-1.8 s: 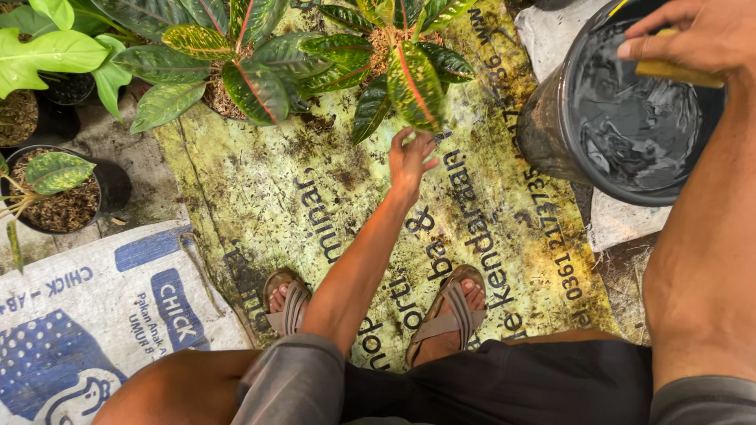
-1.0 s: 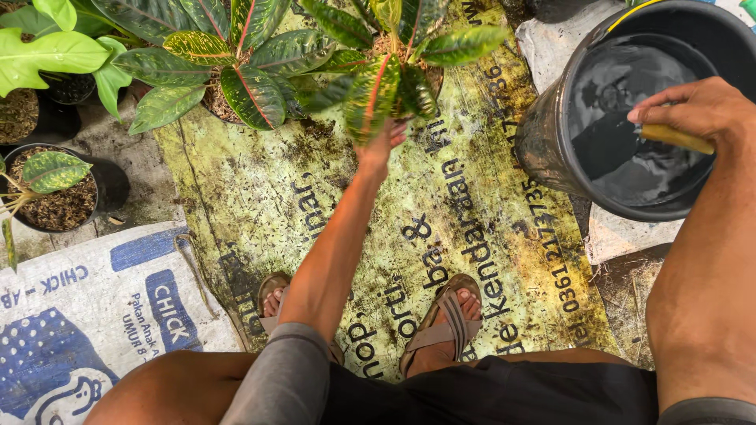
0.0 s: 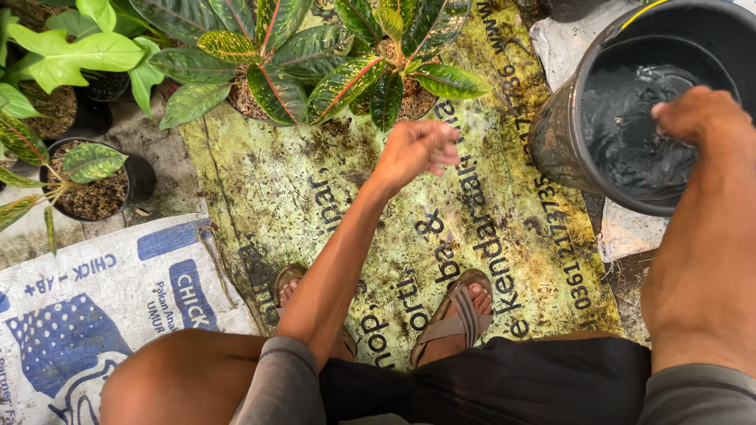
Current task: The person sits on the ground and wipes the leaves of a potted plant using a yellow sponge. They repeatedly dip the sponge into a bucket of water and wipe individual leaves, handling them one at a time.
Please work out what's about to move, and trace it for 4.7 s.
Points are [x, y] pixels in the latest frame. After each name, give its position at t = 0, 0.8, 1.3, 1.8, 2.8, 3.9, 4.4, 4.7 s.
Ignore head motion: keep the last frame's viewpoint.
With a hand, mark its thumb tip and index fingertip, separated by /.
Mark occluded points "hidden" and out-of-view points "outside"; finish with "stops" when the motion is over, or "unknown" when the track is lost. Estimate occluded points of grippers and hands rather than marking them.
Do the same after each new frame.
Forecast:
yellow sponge: hidden [463, 76] [408, 85] [408, 118] [423, 76] [440, 110] [451, 107] [555, 45]
left hand: [445, 130]/[455, 137] [424, 105]/[425, 95] [426, 119]/[417, 94] [383, 106]/[406, 90] [426, 101]/[443, 111] [434, 103]/[432, 102] [440, 109]/[438, 102] [458, 124]/[463, 122]
right hand: [659, 112]/[687, 113] [462, 87]/[448, 51] [416, 84]/[413, 74] [430, 120]/[410, 118] [433, 89]/[432, 76] [448, 114]/[451, 103] [461, 99]/[462, 95] [553, 25]/[551, 26]

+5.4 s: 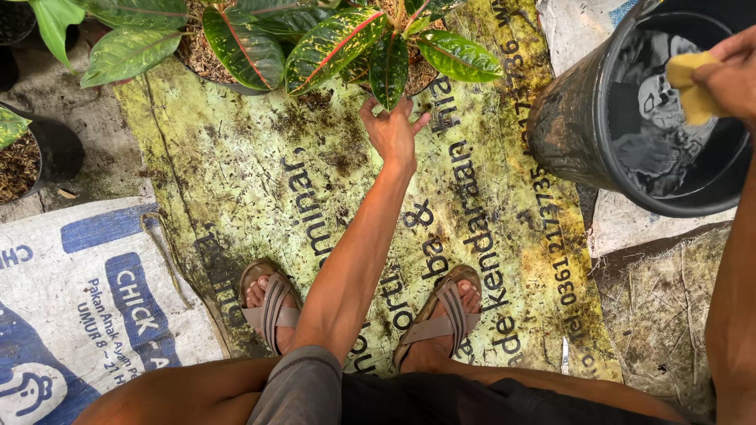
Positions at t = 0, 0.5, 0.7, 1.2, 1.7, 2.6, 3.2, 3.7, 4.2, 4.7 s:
yellow sponge: [693, 85] [672, 158] [681, 107] [441, 97] [466, 142] hidden hidden hidden hidden hidden
potted plant with speckled green leaves: [396, 35] [406, 35] [379, 50] stops
left hand: [404, 101]/[375, 99] [357, 61]/[349, 58] [344, 71]/[369, 93] [379, 105]/[389, 117] [349, 117]/[376, 131] [390, 102]/[385, 80] [393, 103]/[396, 86] [392, 95]/[397, 83] [394, 103]/[392, 86] [383, 95]/[391, 86]
right hand: [676, 72]/[686, 72] [649, 131]/[661, 128] [684, 86]/[675, 93] [453, 91]/[445, 71] [463, 133]/[458, 123] [411, 73]/[402, 59] [407, 72]/[409, 70] [409, 65]/[413, 62] [414, 80]/[412, 79] [424, 84]/[406, 88]

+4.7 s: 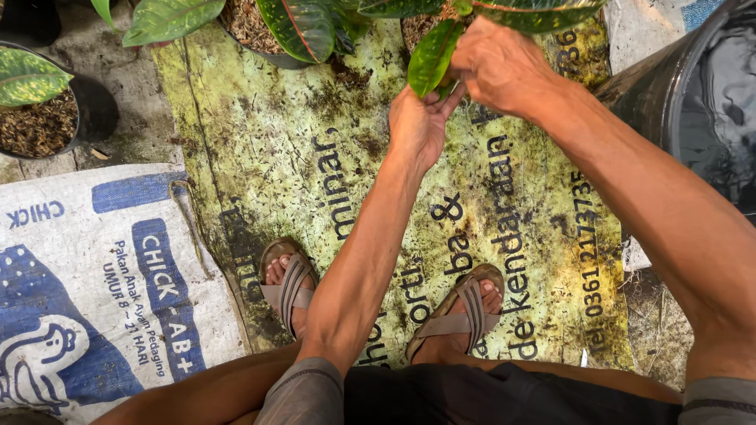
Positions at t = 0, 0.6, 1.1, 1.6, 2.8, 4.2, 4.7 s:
yellow sponge: hidden [445, 91] hidden hidden [502, 85] [461, 73] [461, 87]
left hand: [431, 77]/[441, 68] [408, 74]/[438, 72] [412, 69]/[443, 65] [450, 85]/[450, 56] [484, 74]/[480, 32] [438, 59]/[457, 59] [448, 63]/[464, 70]
right hand: [476, 68]/[457, 71] [475, 82]/[448, 79] [474, 80]/[450, 80] [487, 51]/[481, 42] [495, 59]/[494, 56] [468, 64]/[466, 48] [466, 96]/[457, 87]

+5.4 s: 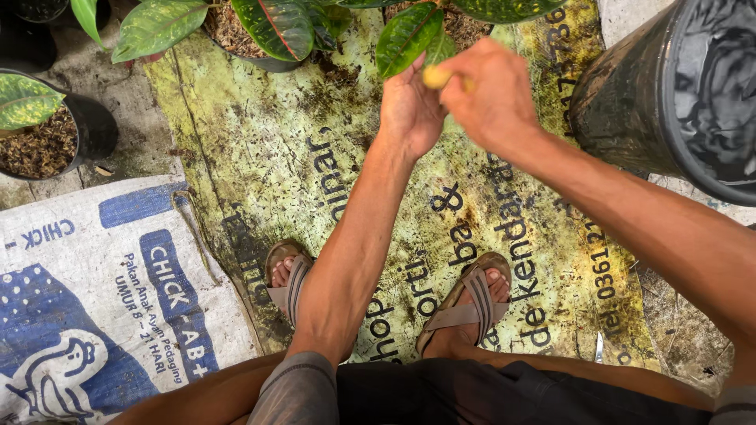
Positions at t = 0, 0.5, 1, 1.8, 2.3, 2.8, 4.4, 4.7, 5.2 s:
yellow sponge: [437, 77] [441, 105] outside [725, 125] [659, 52] outside outside outside outside
left hand: [416, 53]/[443, 44] [425, 58]/[440, 50] [440, 74]/[435, 62] [428, 75]/[419, 70] outside outside outside outside outside
right hand: [452, 81]/[442, 68] [455, 105]/[444, 98] [704, 55]/[709, 48] [697, 92]/[703, 100] unknown

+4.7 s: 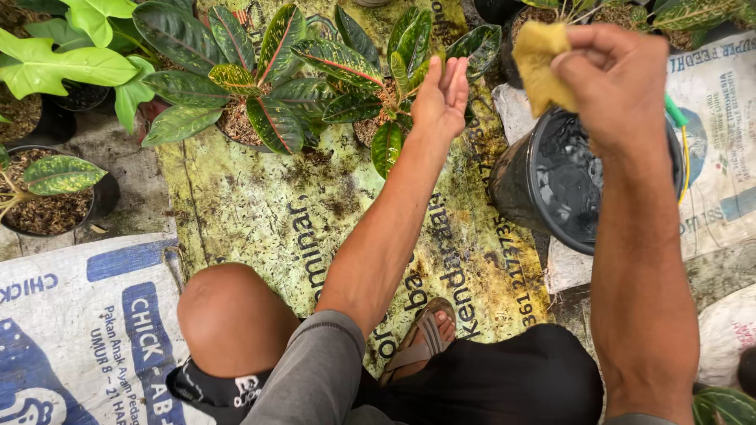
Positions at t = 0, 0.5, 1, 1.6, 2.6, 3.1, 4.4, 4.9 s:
yellow sponge: [541, 65] [453, 48] [409, 86] [397, 90] [445, 101] [516, 101] hidden hidden
left hand: [435, 57]/[447, 61] [449, 80]/[439, 83] [459, 92]/[437, 81] [421, 91]/[432, 85] [440, 94]/[439, 94] [444, 90]/[446, 90] [391, 58]/[363, 40] [368, 33]/[356, 31]
right hand: [562, 61]/[555, 37] [476, 49]/[462, 40] [432, 73]/[412, 80] [420, 79]/[402, 80] [466, 98]/[450, 98] [539, 95]/[526, 90] [409, 51]/[411, 35] unknown

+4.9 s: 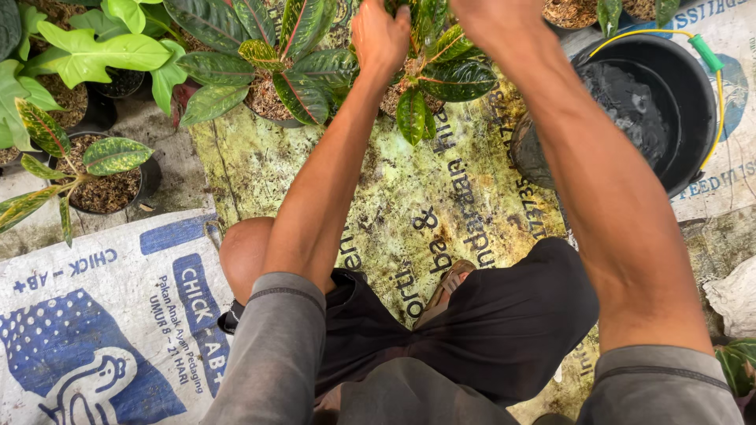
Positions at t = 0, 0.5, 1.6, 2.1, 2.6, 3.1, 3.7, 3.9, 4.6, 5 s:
yellow sponge: hidden [623, 108] [568, 95] stops
potted plant with speckled green leaves: [416, 76] [416, 76] [404, 72] [403, 34] outside outside outside outside outside hidden
potted plant with dark red-veined leaves: [278, 78] [278, 78] [278, 78] [278, 78] [278, 78] [278, 78] [278, 78] [278, 78] [287, 69] [389, 97]
left hand: [402, 8]/[389, 6] outside [289, 12]/outside [364, 57]/[374, 36] [387, 80]/[398, 60] [379, 63]/[390, 45] [379, 66]/[385, 42] [388, 70]/[392, 50] [400, 91]/[406, 69] [357, 218]/[356, 214]

